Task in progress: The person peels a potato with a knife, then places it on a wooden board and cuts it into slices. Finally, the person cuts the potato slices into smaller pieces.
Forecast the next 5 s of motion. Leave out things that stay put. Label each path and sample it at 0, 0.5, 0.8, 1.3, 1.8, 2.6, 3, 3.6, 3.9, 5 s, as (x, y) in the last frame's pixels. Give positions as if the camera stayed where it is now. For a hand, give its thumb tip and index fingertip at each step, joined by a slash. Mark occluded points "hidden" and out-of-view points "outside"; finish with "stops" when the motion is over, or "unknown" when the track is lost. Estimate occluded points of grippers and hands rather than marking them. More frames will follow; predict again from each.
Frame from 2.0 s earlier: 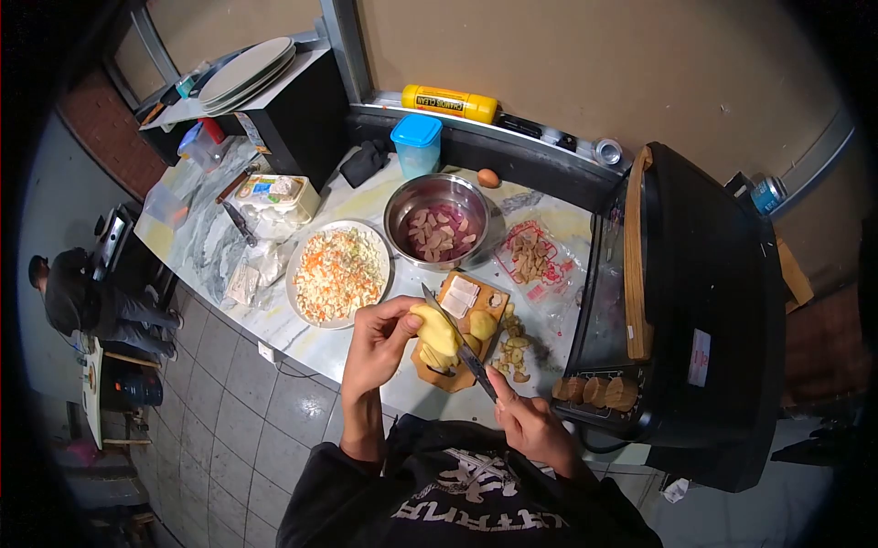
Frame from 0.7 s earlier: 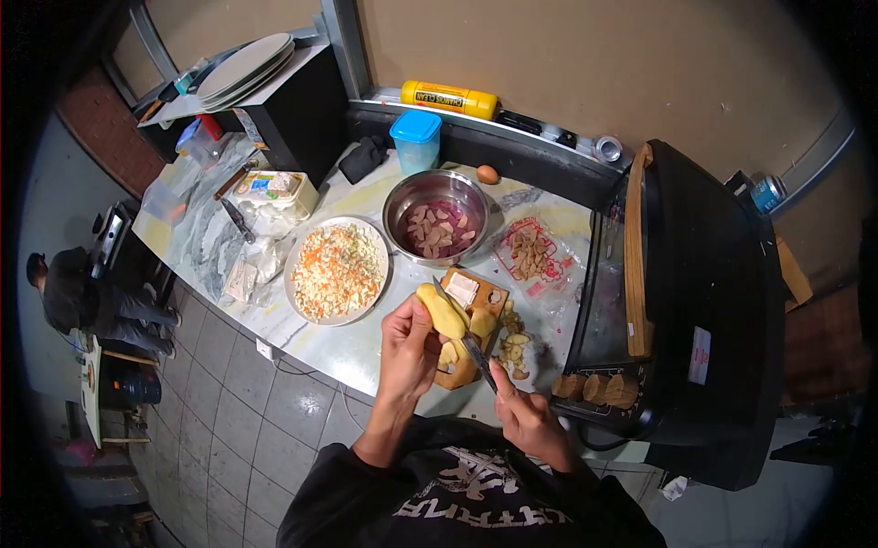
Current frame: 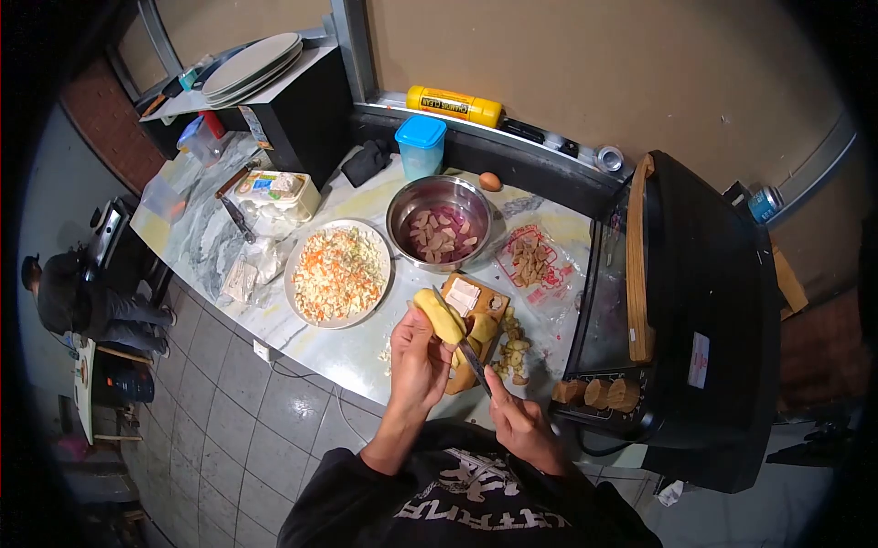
kitchen knife: (466, 349) (462, 349) (457, 349) (441, 363) (444, 365) (444, 364) (449, 361) (447, 365) (457, 364) (459, 363)
peeled potato: (439, 316) (436, 318) (430, 313) (414, 331) (417, 329) (418, 330) (422, 326) (420, 329) (427, 325) (432, 327)
left hand: (408, 305)/(437, 302) (417, 298)/(441, 307) (406, 290)/(434, 280) (391, 299)/(414, 310) (385, 300)/(417, 303) (376, 305)/(413, 317) (385, 299)/(422, 317) (376, 307)/(418, 319) (380, 294)/(425, 308) (410, 298)/(432, 301)
right hand: (496, 406)/(487, 367) (499, 415)/(490, 371) (492, 410)/(479, 370) (482, 421)/(465, 382) (484, 422)/(469, 383) (487, 424)/(474, 383) (490, 416)/(474, 382) (490, 423)/(478, 384) (492, 417)/(481, 382) (497, 418)/(481, 383)

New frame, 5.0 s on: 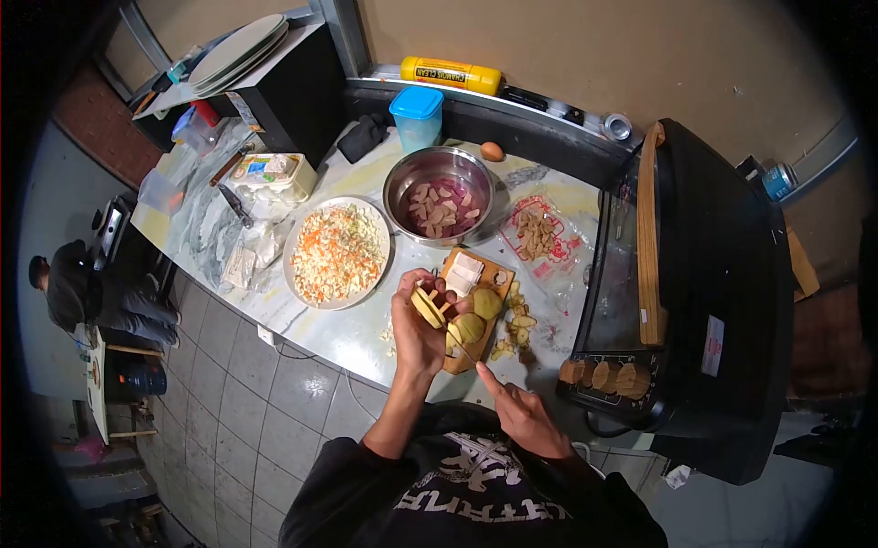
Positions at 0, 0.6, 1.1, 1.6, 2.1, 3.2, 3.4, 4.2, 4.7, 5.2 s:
kitchen knife: (460, 344) (461, 347) (459, 348) (452, 347) (462, 345) (469, 342) (467, 334) (490, 304) (495, 306) (497, 306)
peeled potato: (428, 308) (434, 314) (431, 315) (419, 312) (435, 309) (459, 316) (454, 316) (434, 311) (431, 318) (425, 315)
left hand: (405, 278)/(428, 280) (416, 282)/(429, 291) (412, 285)/(424, 289) (399, 283)/(424, 290) (403, 282)/(433, 289) (426, 299)/(464, 309) (430, 296)/(459, 306) (417, 288)/(437, 296) (422, 304)/(430, 303) (416, 306)/(426, 297)
right hand: (500, 402)/(483, 366) (504, 409)/(489, 368) (504, 409)/(488, 367) (494, 402)/(476, 367) (495, 403)/(484, 365) (491, 397)/(484, 352) (494, 396)/(483, 352) (509, 362)/(508, 325) stops

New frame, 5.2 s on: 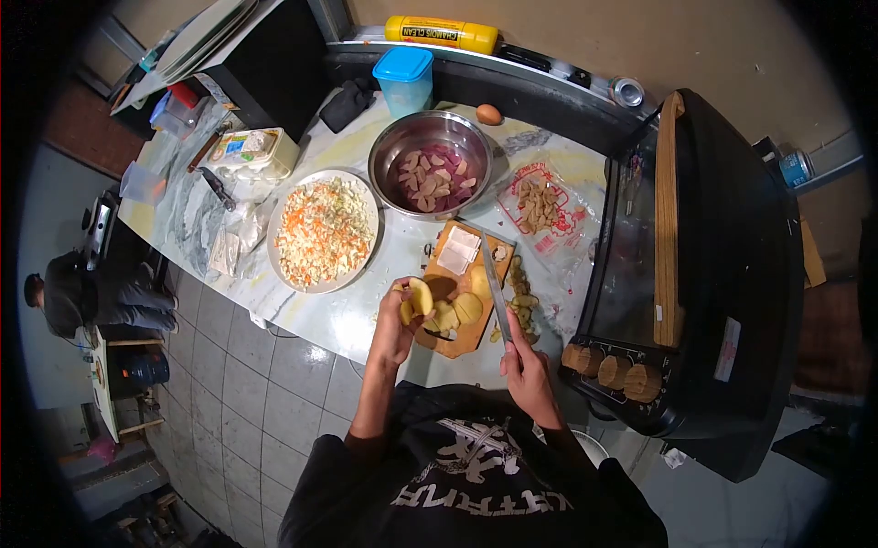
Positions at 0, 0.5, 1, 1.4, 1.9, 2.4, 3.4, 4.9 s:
kitchen knife: (495, 289) (491, 295) (486, 297) (479, 305) (479, 304) (489, 297) (499, 296) (468, 316)
peeled potato: (417, 299) (409, 303) (420, 309) (436, 320) (443, 318) (436, 317) hidden (428, 315)
round potato slice: hidden hidden hidden hidden hidden (421, 275) (459, 277) (450, 278)
left hand: (407, 291)/(418, 279) (408, 285)/(413, 282) (434, 309)/(423, 291) (447, 330)/(440, 299) (459, 321)/(448, 298) (439, 274)/(423, 267) (481, 285)/(454, 232) (448, 328)/(419, 301)
right hand: (510, 348)/(511, 309) (502, 350)/(509, 308) (494, 348)/(500, 315) (490, 353)/(492, 326) (490, 353)/(493, 326) (497, 349)/(500, 321) (502, 348)/(507, 324) (485, 369)/(486, 335)

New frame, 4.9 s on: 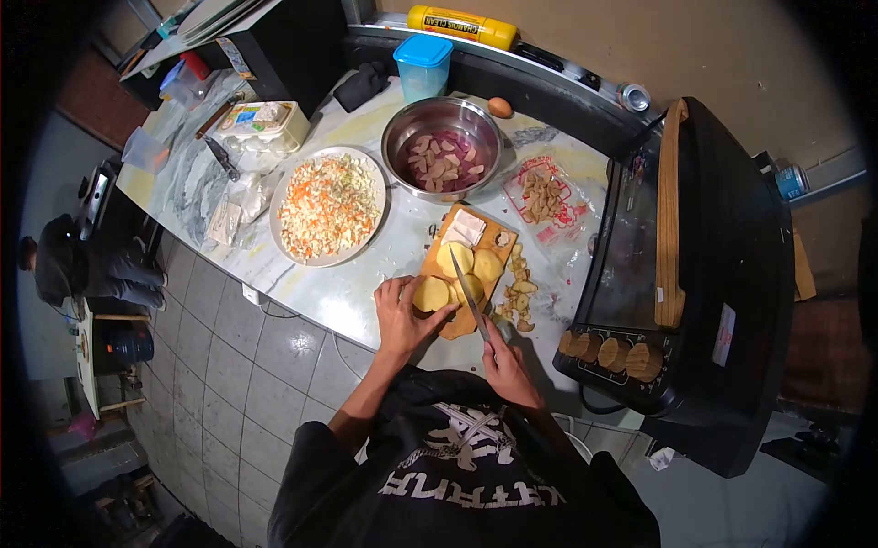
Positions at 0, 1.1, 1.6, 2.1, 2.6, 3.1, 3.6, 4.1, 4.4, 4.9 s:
kitchen knife: (469, 297) (451, 298) (452, 300) (453, 299) (454, 298) (453, 297) (452, 297) (450, 299) (452, 297) (452, 305)
left hand: (450, 307)/(422, 278) (443, 316)/(438, 288) (444, 315)/(441, 288) unknown
right hand: (484, 351)/(486, 317) (477, 357)/(469, 316) (481, 360)/(467, 316) (481, 361)/(467, 315) (480, 359)/(468, 311) (479, 362)/(465, 313) (480, 356)/(465, 310) (480, 358)/(466, 316) stops

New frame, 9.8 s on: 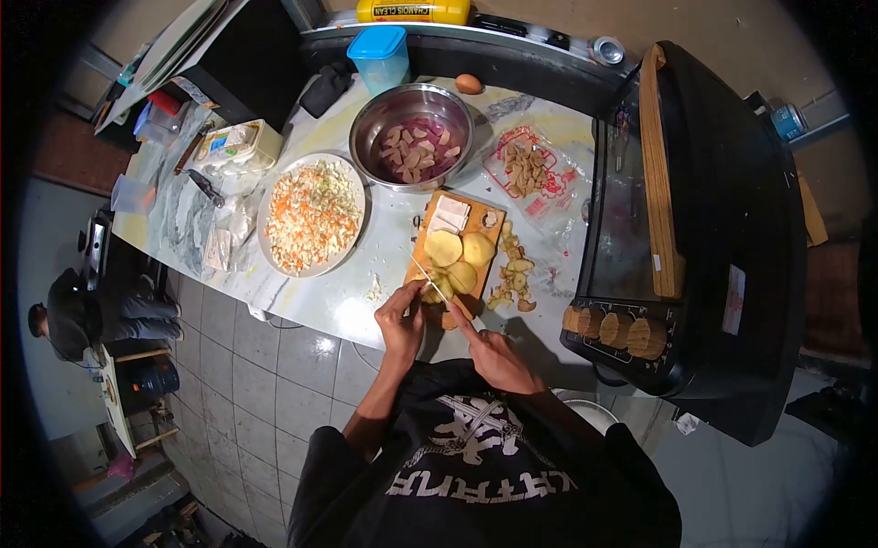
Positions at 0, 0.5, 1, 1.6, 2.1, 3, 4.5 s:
kitchen knife: (442, 293) (443, 294) (439, 292) (438, 289) (466, 273) (442, 296) (428, 293)
left hand: (417, 302)/(422, 280) (418, 303)/(422, 281) (420, 297)/(421, 282) (401, 279)/(399, 273) (411, 269)/(415, 254) (420, 288)/(419, 277) (408, 303)/(415, 282)
right hand: (477, 347)/(459, 303) (477, 345)/(459, 301) (480, 345)/(459, 303) (481, 346)/(458, 304) (496, 327)/(484, 285) (470, 346)/(454, 302) (471, 353)/(451, 309)

